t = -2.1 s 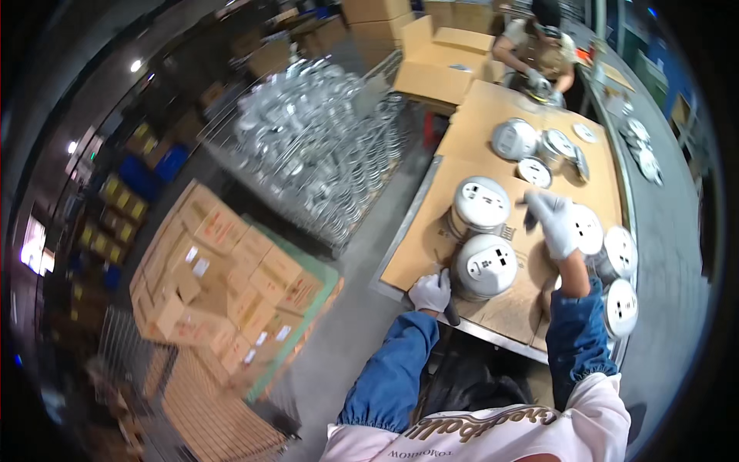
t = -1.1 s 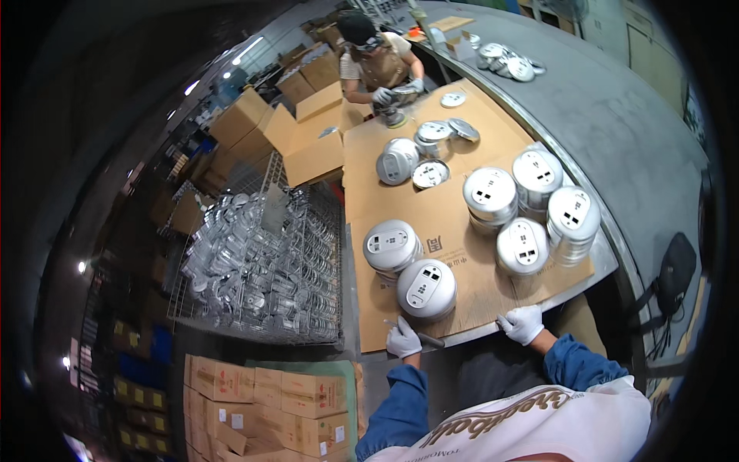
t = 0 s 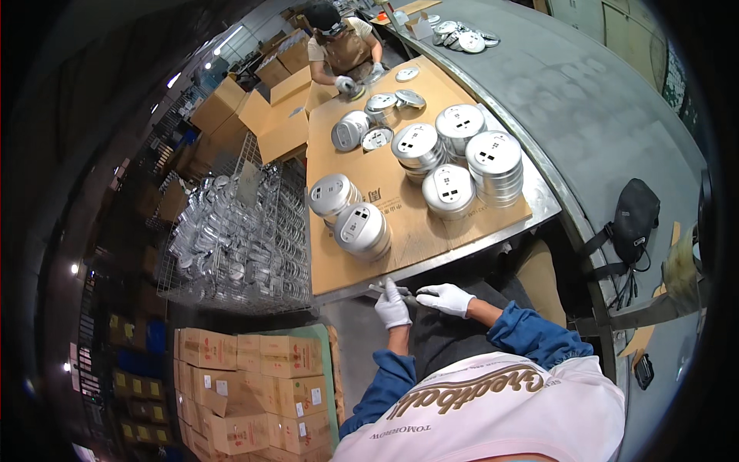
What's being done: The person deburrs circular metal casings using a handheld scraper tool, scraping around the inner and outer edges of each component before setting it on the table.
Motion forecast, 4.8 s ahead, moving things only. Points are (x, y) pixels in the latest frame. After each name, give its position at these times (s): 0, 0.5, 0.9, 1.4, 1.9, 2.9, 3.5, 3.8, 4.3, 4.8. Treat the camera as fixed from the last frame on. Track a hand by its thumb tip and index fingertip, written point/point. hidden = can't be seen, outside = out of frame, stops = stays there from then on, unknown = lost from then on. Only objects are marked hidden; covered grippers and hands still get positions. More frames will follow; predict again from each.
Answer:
metal scraper tool: (400, 296) (438, 268) (454, 265) (455, 268) (457, 267) (461, 254) (474, 254) (467, 259) (461, 258) (455, 253)
round metal casing: (359, 226) (359, 226) (359, 226) (361, 224) (348, 219) (391, 259) (421, 245) stops
left hand: (388, 279)/(403, 289) (417, 272)/(419, 280) (396, 234)/(357, 222) (391, 224)/(352, 205) (369, 227)/(336, 211) (373, 263)/(368, 258) (415, 247)/(398, 234) (406, 242)/(393, 231) (408, 241)/(400, 243) (411, 240)/(400, 239)
right hand: (419, 300)/(418, 291) (444, 281)/(445, 284) (457, 277)/(460, 284) (456, 277)/(462, 286) (458, 275)/(463, 284) (463, 268)/(464, 258) (476, 264)/(476, 266) (473, 263)/(470, 269) (467, 269)/(468, 264) (463, 260)/(470, 256)

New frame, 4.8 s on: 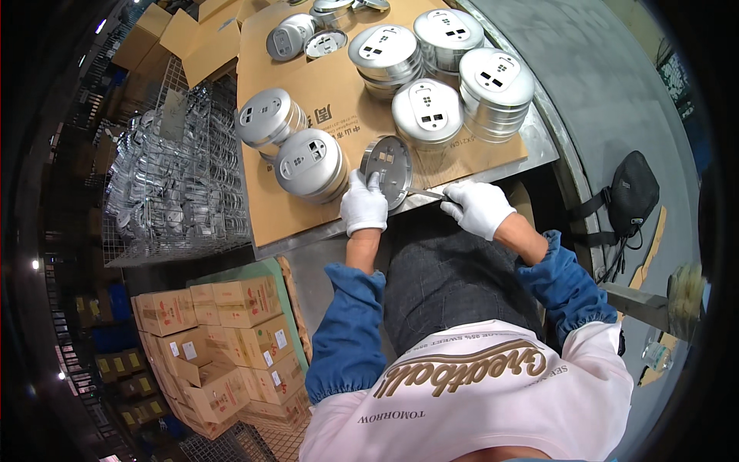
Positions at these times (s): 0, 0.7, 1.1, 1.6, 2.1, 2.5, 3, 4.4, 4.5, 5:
metal scraper tool: (434, 195) (428, 197) (423, 198) (421, 202) stops
left hand: (374, 174)/(359, 172) (378, 177)/(368, 176) (386, 184)/(376, 185) (373, 184)/(368, 190) stops
right hand: (445, 206)/(452, 200) (441, 206)/(446, 201) (435, 206)/(443, 202) (435, 216)/(443, 211) (440, 210)/(446, 204) (435, 211)/(439, 204) (437, 214)/(440, 209) (436, 210)/(438, 203) (435, 209)/(439, 204) (438, 218)/(436, 209)

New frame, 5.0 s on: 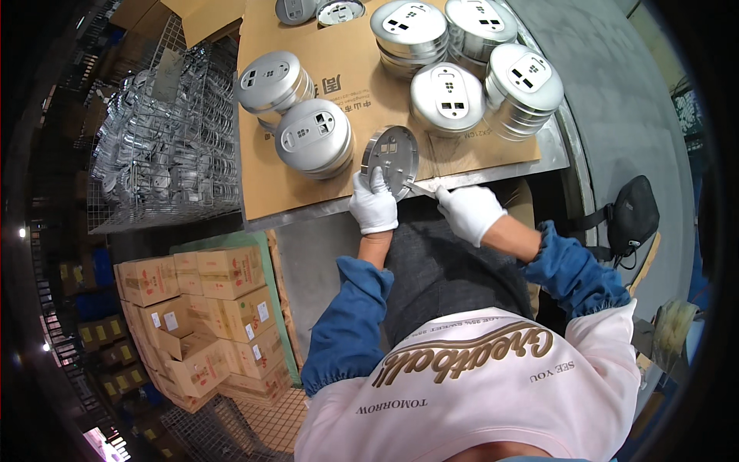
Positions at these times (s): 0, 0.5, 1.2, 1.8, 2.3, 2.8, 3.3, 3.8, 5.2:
metal scraper tool: (428, 192) (431, 193) (428, 198) (455, 193) (438, 195) (431, 187) (439, 183) (433, 188) (434, 187)
left hand: (379, 167)/(372, 170) (378, 168)/(372, 171) (366, 176)/(351, 172) (367, 166)/(369, 167) (384, 164)/(378, 162) (373, 159)/(355, 150) (381, 162)/(372, 166) (387, 170)/(377, 174) (383, 161)/(373, 167)
right hand: (443, 208)/(441, 199) (444, 204)/(448, 197) (439, 215)/(440, 200) (464, 210)/(464, 199) (448, 210)/(452, 200) (450, 203)/(450, 195) (459, 203)/(459, 188) (454, 200)/(453, 194) (455, 204)/(449, 187)

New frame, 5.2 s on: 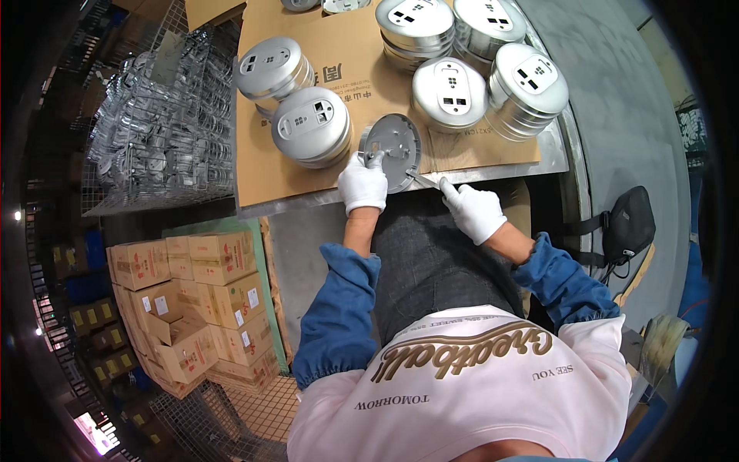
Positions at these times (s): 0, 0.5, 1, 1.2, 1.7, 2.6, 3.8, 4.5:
metal scraper tool: (431, 182) (429, 179) (422, 177) (418, 176) (428, 189) (451, 183) (421, 176) (431, 178)
right hand: (451, 201)/(446, 183) (456, 186)/(450, 180) (453, 187)/(448, 185) (450, 186)/(444, 184) (450, 208)/(440, 187) (459, 200)/(458, 177) (446, 191)/(444, 189) (449, 191)/(445, 177)

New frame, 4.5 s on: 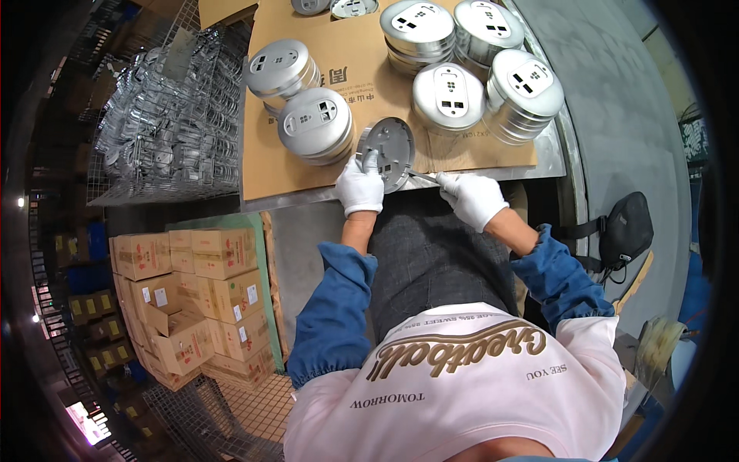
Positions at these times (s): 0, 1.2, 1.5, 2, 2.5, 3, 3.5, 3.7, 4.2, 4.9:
metal scraper tool: (430, 178) (419, 176) (421, 182) (434, 180) (424, 195) (446, 183) (434, 176) (430, 176) stops
round metal casing: (385, 155) (397, 154) (392, 154) (386, 152) (375, 166) (386, 157) (398, 149) (402, 149) (395, 150) (393, 150)
left hand: (374, 149)/(367, 163) (385, 149)/(377, 162) (380, 147)/(374, 160) (372, 153)/(365, 157) (364, 172)/(355, 165) (372, 157)/(367, 156) (389, 152)/(376, 154) (395, 150)/(380, 153) (387, 147)/(376, 153) (383, 149)/(368, 153)
right hand: (447, 191)/(444, 177) (444, 186)/(441, 188) (439, 194)/(438, 183) (443, 194)/(439, 176) (441, 213)/(433, 193) (453, 201)/(449, 173) (451, 192)/(450, 182) (450, 187)/(449, 179) (449, 197)/(442, 181) (451, 188)/(447, 181)

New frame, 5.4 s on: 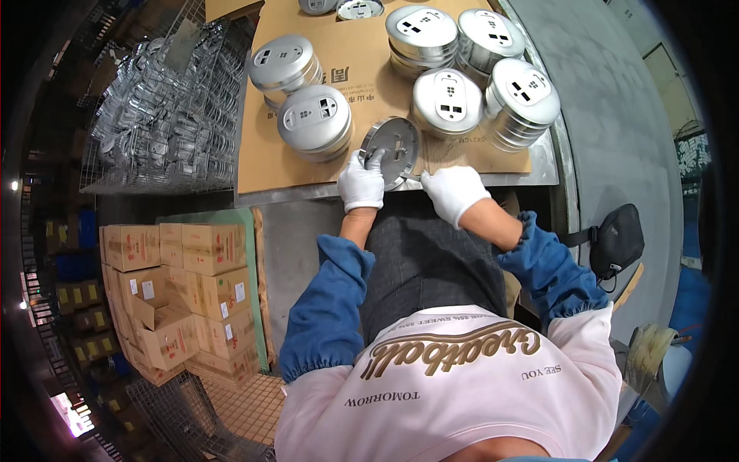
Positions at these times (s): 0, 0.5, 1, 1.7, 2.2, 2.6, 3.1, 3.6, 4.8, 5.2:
metal scraper tool: (417, 178) (442, 185) (476, 193) (476, 199) (476, 199) (467, 198) (473, 201) (467, 201) (459, 204) (462, 205)
round metal casing: (390, 154) (385, 158) (384, 145) (431, 98) (442, 98) stops
stack of round metal casings: (316, 124) (316, 124) (316, 124) (316, 124) (316, 124) (320, 125) (306, 129) (298, 135) stops
left hand: (383, 149)/(369, 154) (380, 165)/(373, 154) (364, 141)/(361, 133) (452, 137)/(458, 102) (450, 134)/(456, 113) (379, 133)/(375, 123) (358, 143)/(354, 127) (352, 137)/(343, 104) (326, 133)/(280, 95) (334, 145)/(298, 96)
right hand: (442, 191)/(434, 181) (444, 200)/(445, 181) (472, 206)/(476, 190) (475, 215)/(479, 201) (473, 216)/(478, 201) (468, 218)/(474, 202) (472, 220)/(477, 205) (467, 220)/(471, 205) stops

